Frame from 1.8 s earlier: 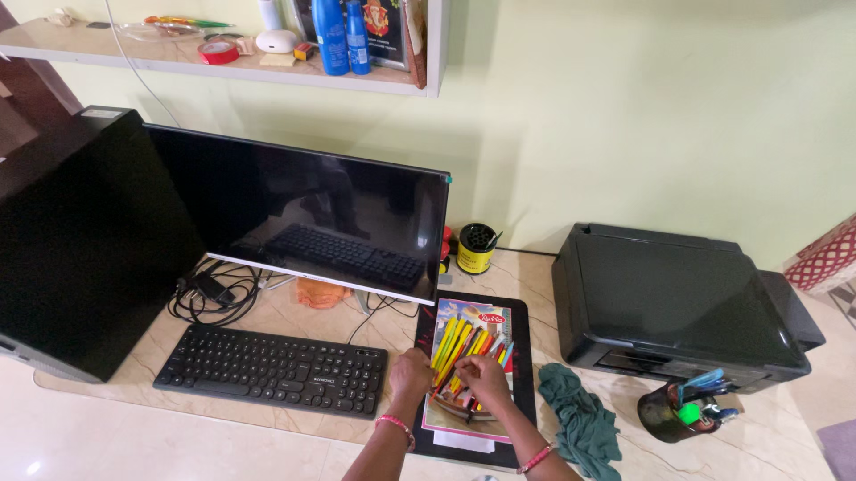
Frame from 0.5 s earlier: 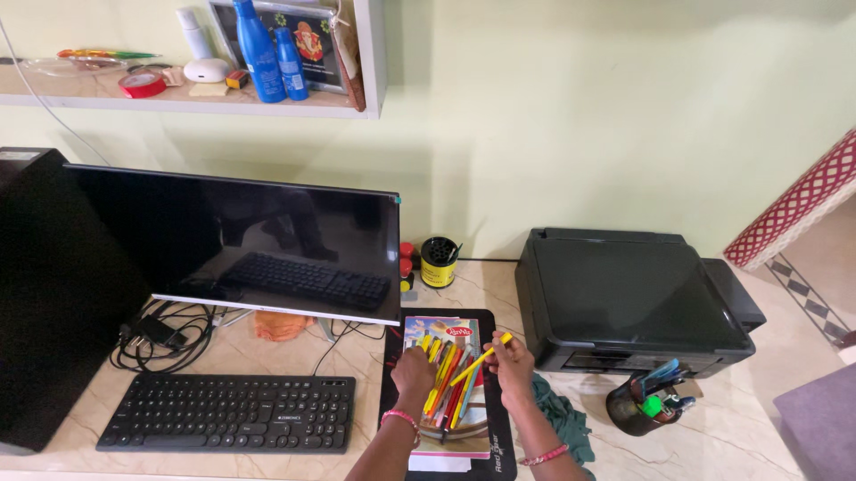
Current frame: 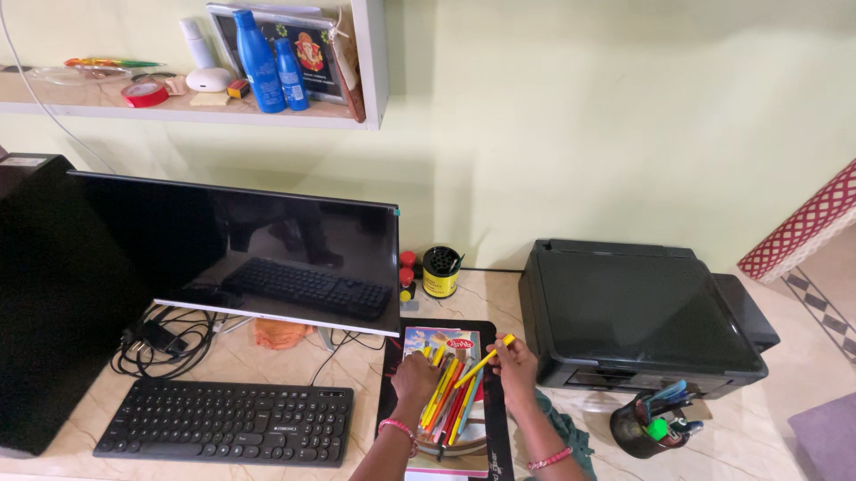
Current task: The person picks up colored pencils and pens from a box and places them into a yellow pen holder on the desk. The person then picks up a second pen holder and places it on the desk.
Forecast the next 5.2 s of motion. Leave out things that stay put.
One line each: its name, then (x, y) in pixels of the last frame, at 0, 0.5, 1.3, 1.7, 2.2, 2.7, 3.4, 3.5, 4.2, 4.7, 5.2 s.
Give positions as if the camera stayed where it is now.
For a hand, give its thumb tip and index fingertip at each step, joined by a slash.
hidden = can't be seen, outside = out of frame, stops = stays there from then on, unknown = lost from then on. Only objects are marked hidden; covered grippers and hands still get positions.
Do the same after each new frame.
yellow pen: (483, 362) (494, 284) (453, 234) (450, 237) (447, 244) stops
yellow pen: (436, 358) (461, 279) (447, 216) (443, 224) (442, 226) (442, 238) (442, 247) stops
left hand: (437, 368)/(422, 363) (462, 296)/(462, 251) (455, 210)/(449, 202) (453, 217)/(447, 210) (451, 217)/(446, 209) (449, 225)/(446, 222) (467, 239)/(464, 232) (465, 254)/(464, 249) (420, 377)/(406, 369) (411, 381)/(402, 379) (419, 382)/(403, 384)
right hand: (498, 341)/(497, 335) (525, 266)/(524, 253) (467, 208)/(466, 205) (462, 211)/(462, 209) (456, 221)/(455, 217) (458, 229)/(457, 223) (469, 231)/(466, 226) (472, 239)/(468, 233) (448, 361)/(446, 357) (440, 379)/(438, 375) (431, 377)/(429, 377)

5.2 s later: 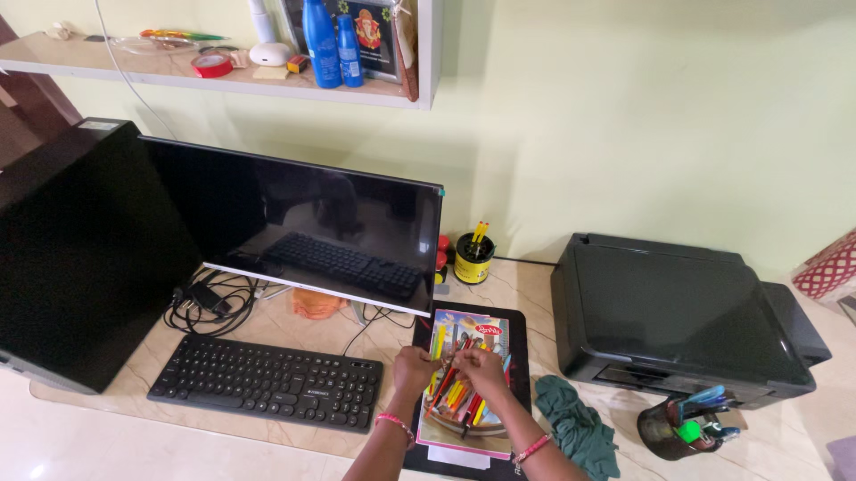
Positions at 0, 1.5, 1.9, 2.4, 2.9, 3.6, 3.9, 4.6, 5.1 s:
yellow pen: (456, 379) (507, 268) (507, 221) (488, 224) (479, 231) stops
yellow-green pen: (437, 347) (503, 259) (493, 196) (479, 215) (470, 226) (481, 230) stops
left hand: (444, 363)/(428, 363) (510, 243)/(501, 236) (507, 193)/(502, 185) (490, 208)/(488, 202) (482, 218)/(480, 212) (498, 216)/(495, 213) (502, 261)/(498, 259) (463, 370)/(458, 361) (469, 375)/(462, 369)
right hand: (457, 359)/(455, 359) (513, 258)/(525, 220) (524, 198)/(531, 177) (505, 204)/(508, 188) (492, 213)/(496, 198) (505, 214)/(505, 199) (511, 247)/(512, 234) (482, 361)/(481, 349) (485, 380)/(487, 370)

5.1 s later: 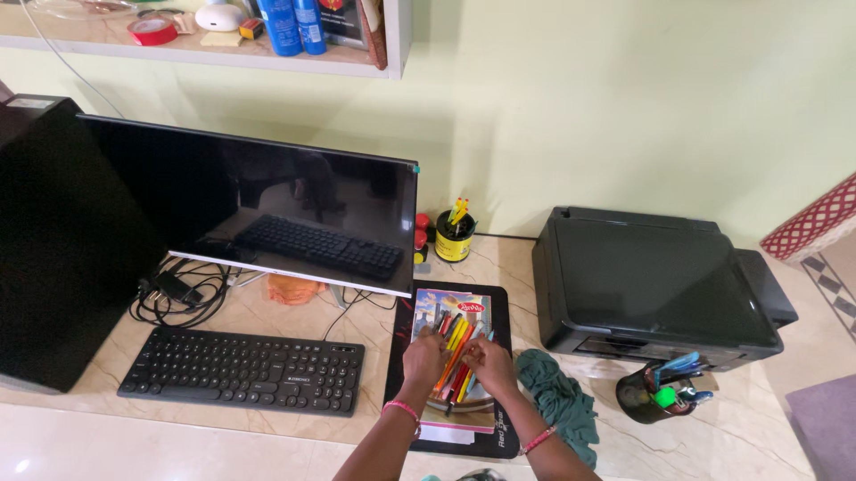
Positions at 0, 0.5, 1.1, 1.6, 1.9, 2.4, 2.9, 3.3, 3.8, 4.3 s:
yellow pen: (455, 337) (455, 337) (464, 328) (482, 297) (483, 258) (516, 172) (498, 158) (487, 170) (478, 189) (477, 197)
yellow pen: (460, 345) (460, 345) (470, 341) (487, 313) (500, 281) (532, 198) (510, 175) (501, 179) (491, 189) (484, 198)
left hand: (449, 355)/(442, 349) (452, 355)/(444, 349) (460, 349)/(450, 348) (476, 323)/(474, 308) (472, 277)/(474, 282) (495, 186)/(482, 171) (481, 180)/(477, 168) (473, 192)/(469, 179) (469, 206)/(464, 194) (468, 209)/(465, 201)
right hand: (465, 359)/(467, 350) (469, 364)/(471, 355) (476, 349)/(477, 344) (480, 306)/(480, 304) (499, 273)/(492, 273) (525, 204)/(527, 197) (500, 188)/(502, 183) (491, 188)/(492, 182) (485, 195)/(485, 187) (478, 204)/(477, 197)

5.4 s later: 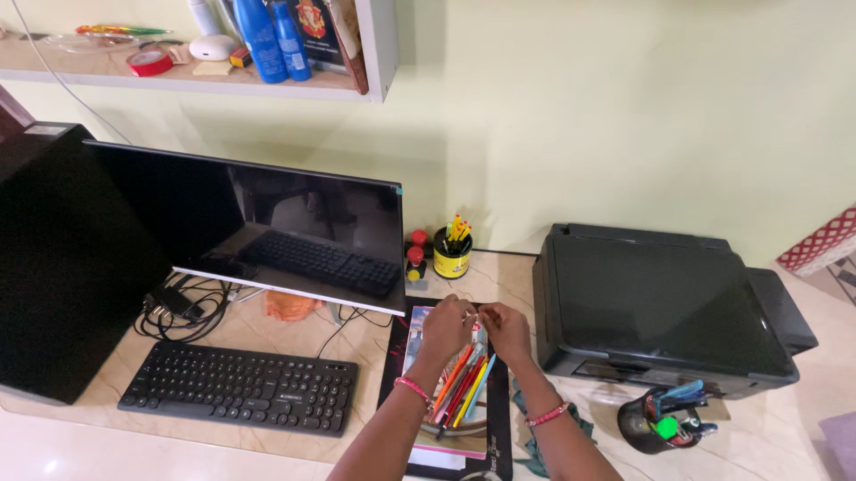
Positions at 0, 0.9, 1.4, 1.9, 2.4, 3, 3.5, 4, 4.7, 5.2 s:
yellow pen: (469, 393) (475, 398) (474, 390) (481, 384) (499, 366) (513, 294) (480, 224) (461, 224) stops
orange pen: (452, 375) (452, 375) (452, 375) (449, 349) (471, 335) (479, 288) (454, 194) (449, 205) (448, 221) (455, 223)
left hand: (475, 320)/(472, 316) (452, 388)/(443, 375) (447, 380)/(442, 369) (449, 354)/(443, 357) (467, 338)/(466, 338) (480, 281)/(472, 278) (454, 199)/(449, 201) (450, 213)/(443, 215) (449, 219)/(443, 225) (454, 221)/(448, 219)
right hand: (482, 315)/(483, 310) (463, 395)/(482, 380) (470, 388)/(482, 371) (479, 379)/(485, 369) (503, 350)/(492, 353) (517, 278)/(515, 278) (496, 211)/(498, 203) (469, 217)/(469, 210) (464, 223)/(464, 214) (462, 224)/(462, 215)

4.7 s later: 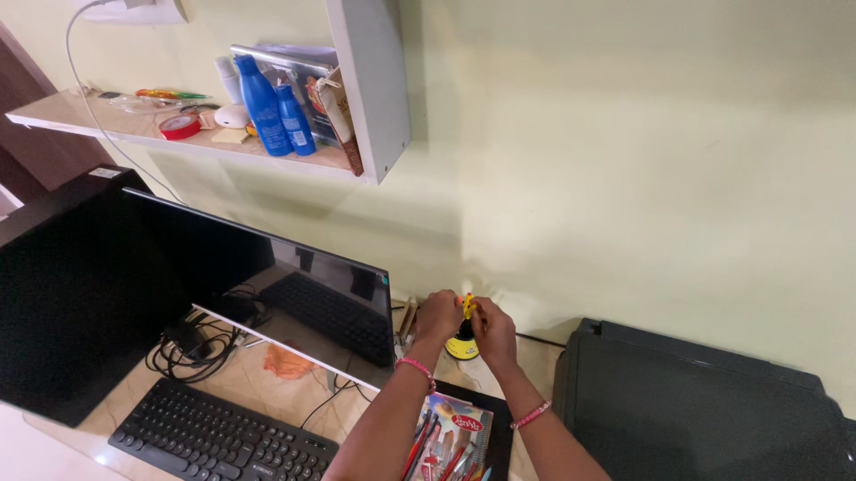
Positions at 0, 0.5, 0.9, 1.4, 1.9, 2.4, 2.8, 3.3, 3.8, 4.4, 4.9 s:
black and silver pen: (416, 449) (416, 449) (416, 449) (416, 449) (416, 449) (416, 433) (407, 444) (405, 446) (401, 446) (436, 444) (453, 431)
black and silver pen: hidden hidden hidden hidden hidden (422, 442) (421, 443) (429, 437) (452, 418) (473, 411) (505, 401)
left hand: (460, 300)/(454, 305) (462, 306)/(457, 303) (460, 341)/(457, 335) (405, 426)/(405, 427) (396, 451)/(389, 448) (396, 459)/(391, 453) (398, 471)/(392, 468) (395, 478)/(394, 467) (396, 455)/(388, 448) (420, 457)/(433, 436) (448, 441)/(454, 401)
right hand: (473, 311)/(474, 300) (471, 312)/(472, 301) (471, 344)/(472, 333) (448, 438)/(451, 433) (418, 458)/(428, 450) (405, 458)/(428, 439) (408, 457)/(429, 447) (419, 449)/(442, 434) (451, 427)/(453, 431) (469, 418)/(483, 397) (504, 409)/(510, 384)

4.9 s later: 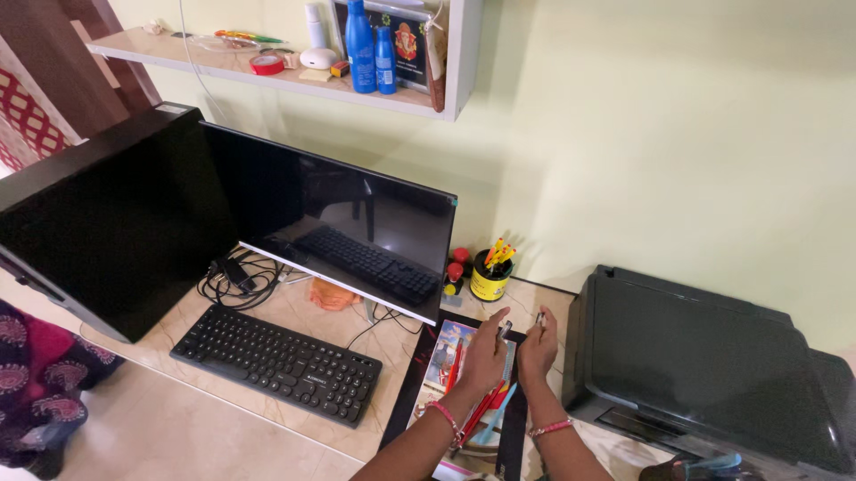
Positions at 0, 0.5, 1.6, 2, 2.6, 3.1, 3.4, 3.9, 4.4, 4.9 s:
black and silver pen: (503, 334) (517, 304) (505, 238) (508, 238) (509, 243) (500, 247) hidden hidden hidden hidden
black and silver pen: (539, 322) (548, 311) (545, 245) (531, 243) (529, 245) (528, 248) (530, 246) (530, 246) (517, 254) (510, 262)
left hand: (500, 341)/(506, 309) (520, 306)/(525, 294) (511, 240)/(508, 230) (510, 242)/(510, 235) (512, 244)/(512, 239) (505, 258)/(507, 253) (500, 264)/(503, 251) (502, 269)/(502, 249) (503, 281)/(505, 272) (484, 295)/(487, 289)
right hand: (538, 328)/(543, 309) (556, 294)/(562, 279) (560, 240)/(564, 233) (538, 240)/(540, 232) (535, 240)/(537, 231) (530, 244)/(533, 234) (533, 241)/(536, 231) (533, 241)/(535, 233) (522, 254)/(527, 250) (526, 266)/(527, 260)

